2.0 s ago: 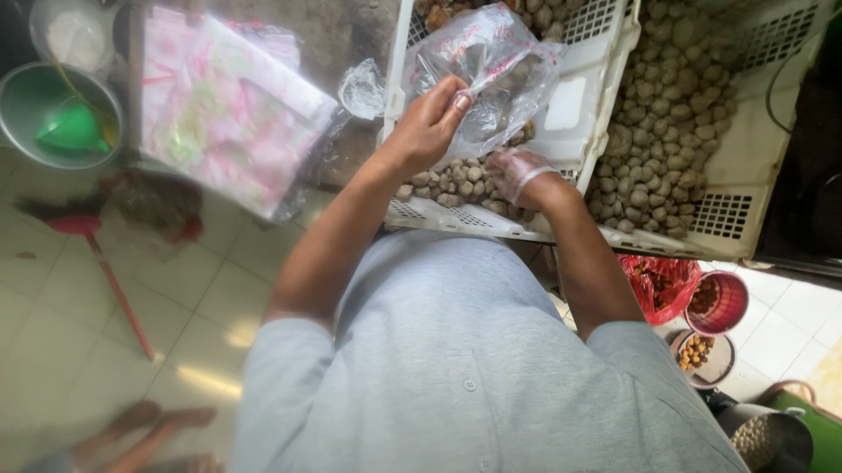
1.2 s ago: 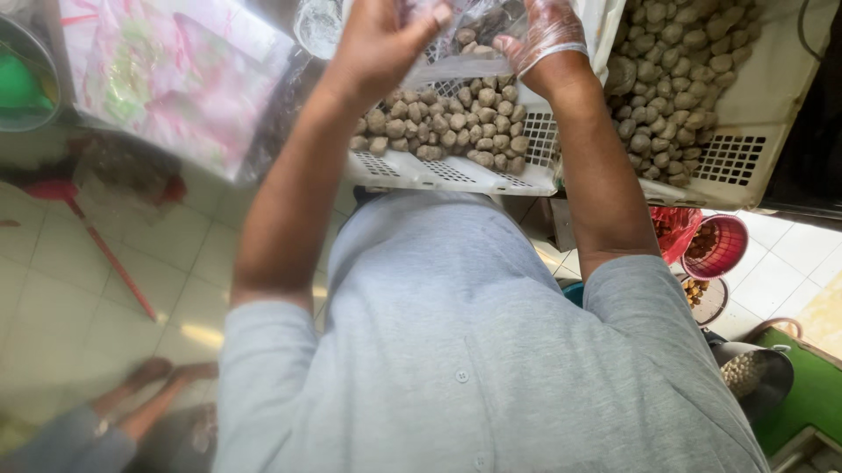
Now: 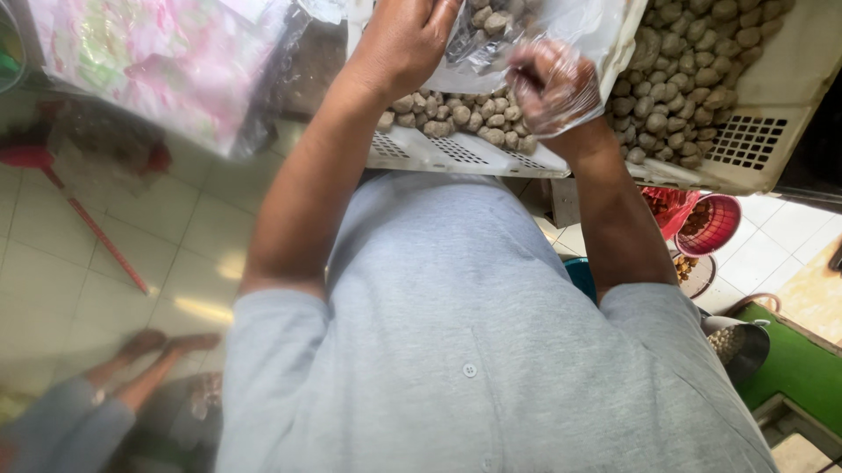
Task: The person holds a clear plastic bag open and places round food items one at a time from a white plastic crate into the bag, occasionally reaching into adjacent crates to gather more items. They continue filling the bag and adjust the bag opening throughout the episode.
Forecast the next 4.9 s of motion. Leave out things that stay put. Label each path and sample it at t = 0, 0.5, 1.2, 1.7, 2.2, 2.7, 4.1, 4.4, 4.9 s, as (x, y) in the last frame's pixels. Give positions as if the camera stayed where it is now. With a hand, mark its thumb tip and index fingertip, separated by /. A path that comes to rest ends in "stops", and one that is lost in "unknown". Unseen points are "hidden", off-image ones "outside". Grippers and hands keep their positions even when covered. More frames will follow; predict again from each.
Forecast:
clear plastic bag: (493, 37) (504, 30) (500, 25) (502, 23) (503, 19) (496, 33) (486, 30) (493, 25) (490, 25)
right hand: (501, 83)/(496, 64) (489, 128)/(481, 110) (452, 89)/(433, 76) (489, 93)/(489, 84) (480, 144)/(469, 131) (515, 109)/(498, 95) (509, 66)/(506, 35) (512, 110)/(507, 105) (495, 89)/(496, 67)

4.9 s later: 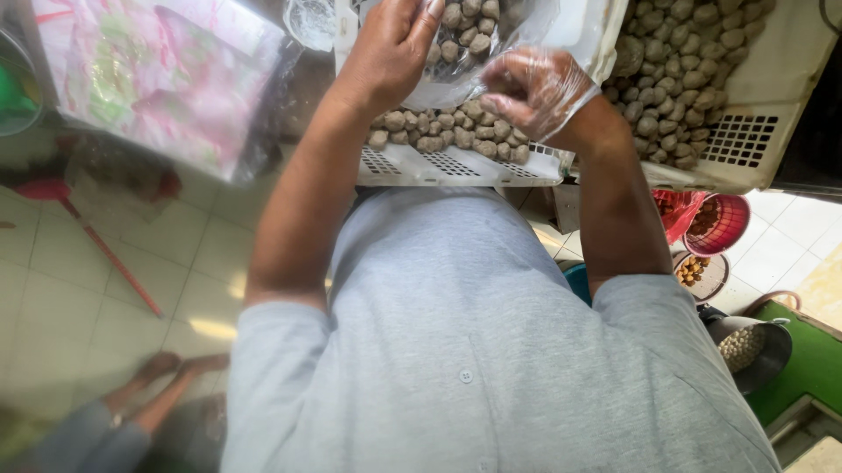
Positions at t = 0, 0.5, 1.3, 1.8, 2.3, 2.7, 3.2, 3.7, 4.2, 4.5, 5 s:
clear plastic bag: (476, 42) (487, 4) outside (488, 9) (480, 48) (481, 34) (479, 37) (484, 45) (483, 33) (485, 36) (480, 26)
left hand: (441, 4)/(428, 18) outside outside (448, 0)/outside (447, 6)/(444, 12) (451, 1)/outside (452, 5)/outside (443, 7)/(437, 23) outside/(441, 9) outside/(439, 19) outside
right hand: (484, 103)/(484, 82) (477, 124)/(468, 99) (467, 111)/(458, 90) (493, 131)/(488, 107) (520, 108)/(510, 91) (509, 99)/(506, 95) (487, 91)/(489, 59) (465, 123)/(454, 108) (481, 137)/(484, 131) (467, 121)/(466, 113) (452, 107)/(445, 100)

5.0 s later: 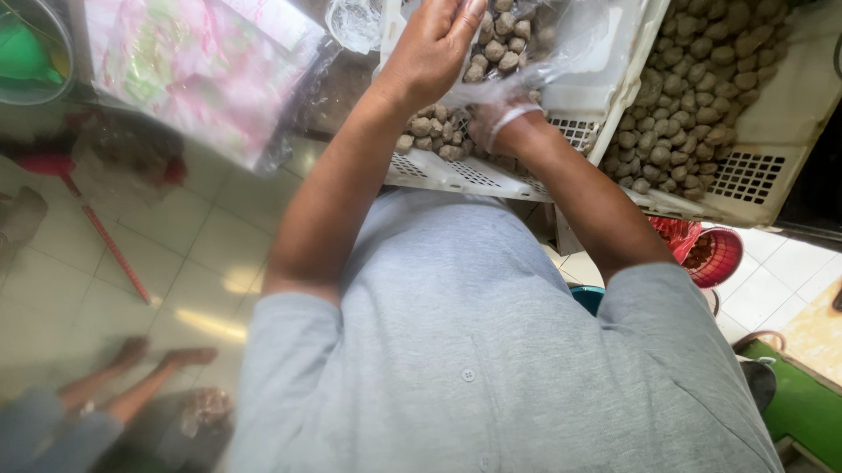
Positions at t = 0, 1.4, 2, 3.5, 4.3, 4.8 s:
clear plastic bag: (513, 46) (512, 53) (511, 51) (524, 19) (507, 48) (519, 29)
left hand: outside/(481, 3) (480, 6)/(475, 24) (483, 11)/(473, 34) (485, 10)/outside (482, 2)/(478, 27) (479, 6)/outside
right hand: (474, 120)/(467, 113) (468, 135)/(460, 125) (501, 139)/(497, 135) (433, 93)/(425, 85) (443, 102)/(409, 84) (507, 147)/(500, 121)

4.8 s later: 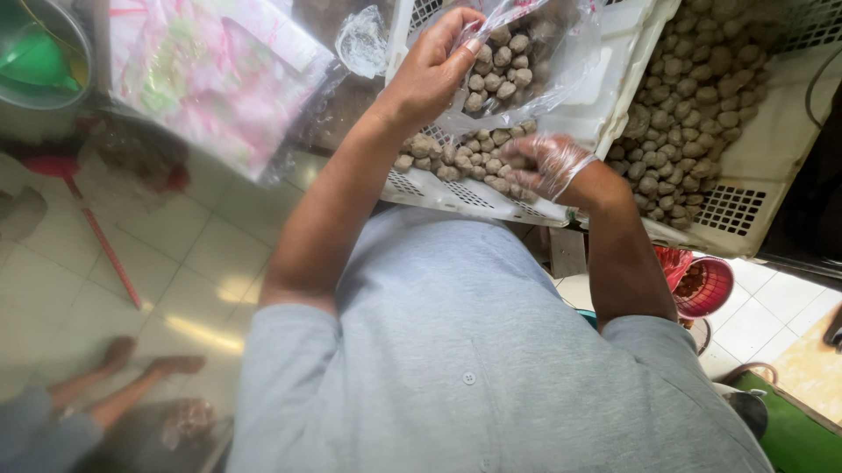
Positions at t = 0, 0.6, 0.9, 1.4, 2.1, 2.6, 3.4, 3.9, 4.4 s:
clear plastic bag: (516, 66) (522, 51) (524, 53) (523, 50) (523, 46) (523, 41) (520, 47) stops
left hand: (479, 44)/(489, 32) (481, 50)/(487, 38) (489, 45)/(495, 37) (497, 46)/(502, 30) (496, 48)/(500, 35) (494, 51)/(500, 39) (501, 77)/(506, 40) (476, 80)/(503, 37) (471, 67)/(485, 16)
right hand: (502, 173)/(497, 148) (519, 175)/(521, 160) (524, 161)/(533, 145) (521, 156)/(532, 140) stops

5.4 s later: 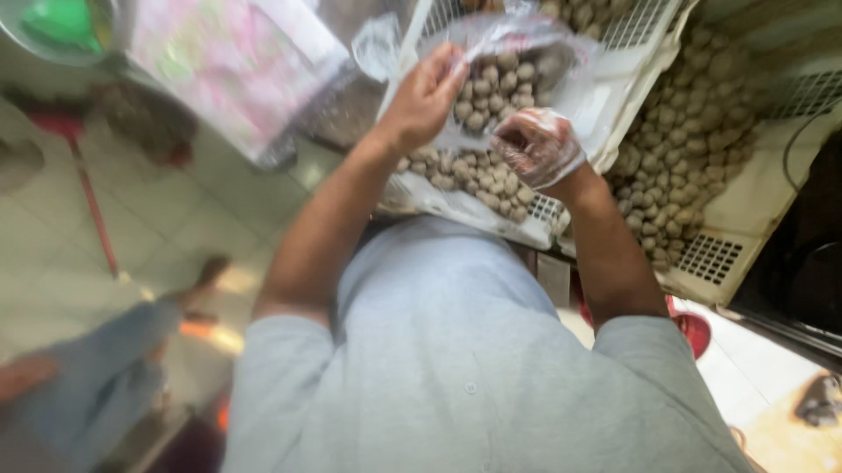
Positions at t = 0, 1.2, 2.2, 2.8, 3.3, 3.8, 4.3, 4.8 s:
clear plastic bag: (510, 79) (508, 85) (507, 83) (508, 80) (509, 80) (510, 83) (502, 101) (497, 100)
left hand: (467, 66)/(470, 70) (485, 108)/(483, 106) (485, 109)/(484, 108) (485, 105)/(484, 102) (485, 103)/(484, 101) (468, 70)/(475, 66) (468, 61)/(467, 77) (466, 60)/(461, 86)
right hand: (499, 150)/(500, 142) (535, 174)/(543, 166) (534, 174)/(543, 165) (532, 174)/(541, 164) (532, 173)/(540, 164) (525, 179)/(533, 175) (527, 132)/(529, 130) (529, 98)/(548, 82)

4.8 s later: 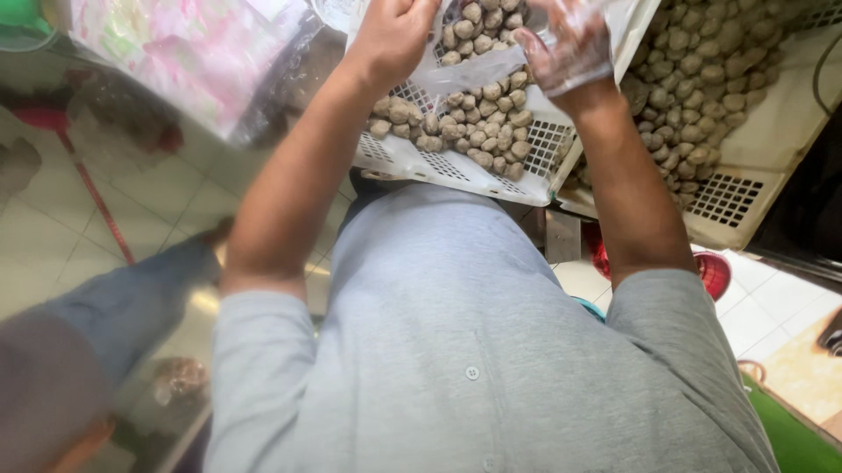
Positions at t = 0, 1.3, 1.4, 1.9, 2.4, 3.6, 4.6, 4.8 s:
clear plastic bag: (480, 37) (480, 41) (480, 40) (490, 29) (479, 38) (484, 63) (514, 113) (520, 82)
left hand: outside/(439, 24) (439, 43)/(429, 55) (439, 39)/(431, 53) (453, 37)/(448, 50) (446, 28)/(439, 30) (448, 46)/(433, 52) (493, 66)/(501, 39) (498, 3)/(496, 2)
right hand: (517, 30)/(536, 8) (499, 102)/(502, 77) (498, 59)/(499, 35) (511, 7)/outside (515, 57)/(517, 17) (509, 68)/(511, 54) (523, 26)/(515, 9) (536, 35)/(532, 6)

